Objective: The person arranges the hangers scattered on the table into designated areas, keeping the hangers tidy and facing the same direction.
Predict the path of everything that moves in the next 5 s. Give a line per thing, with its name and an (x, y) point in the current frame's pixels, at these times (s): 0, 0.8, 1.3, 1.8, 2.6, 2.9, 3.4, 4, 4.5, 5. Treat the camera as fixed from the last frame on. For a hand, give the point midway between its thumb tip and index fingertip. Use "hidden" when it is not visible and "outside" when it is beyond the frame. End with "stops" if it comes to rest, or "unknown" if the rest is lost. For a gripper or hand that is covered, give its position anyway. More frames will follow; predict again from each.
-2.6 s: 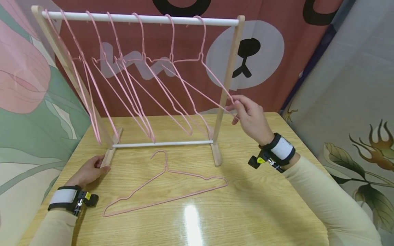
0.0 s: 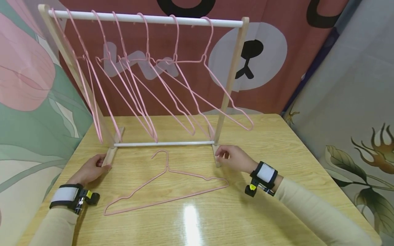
pink wire hanger: (168, 186) (168, 186) (169, 186) (171, 185) (173, 186) (171, 184) (171, 174) (184, 143) (198, 128) (208, 116)
right hand: (218, 158) (211, 179) (211, 182) (214, 185) (209, 182) (209, 180) (211, 172) (219, 152) (230, 138) (242, 129)

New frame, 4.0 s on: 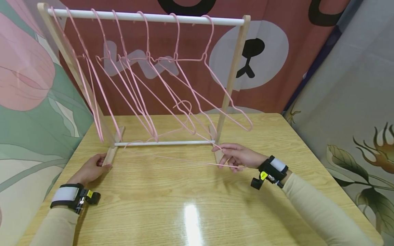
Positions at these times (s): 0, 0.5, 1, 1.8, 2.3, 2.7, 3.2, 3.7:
pink wire hanger: (184, 143) (199, 127) (208, 116) (224, 93) (231, 78) (228, 80) stops
right hand: (220, 151) (231, 137) (243, 128) (261, 112) (267, 98) (263, 97) (261, 101) (259, 104)

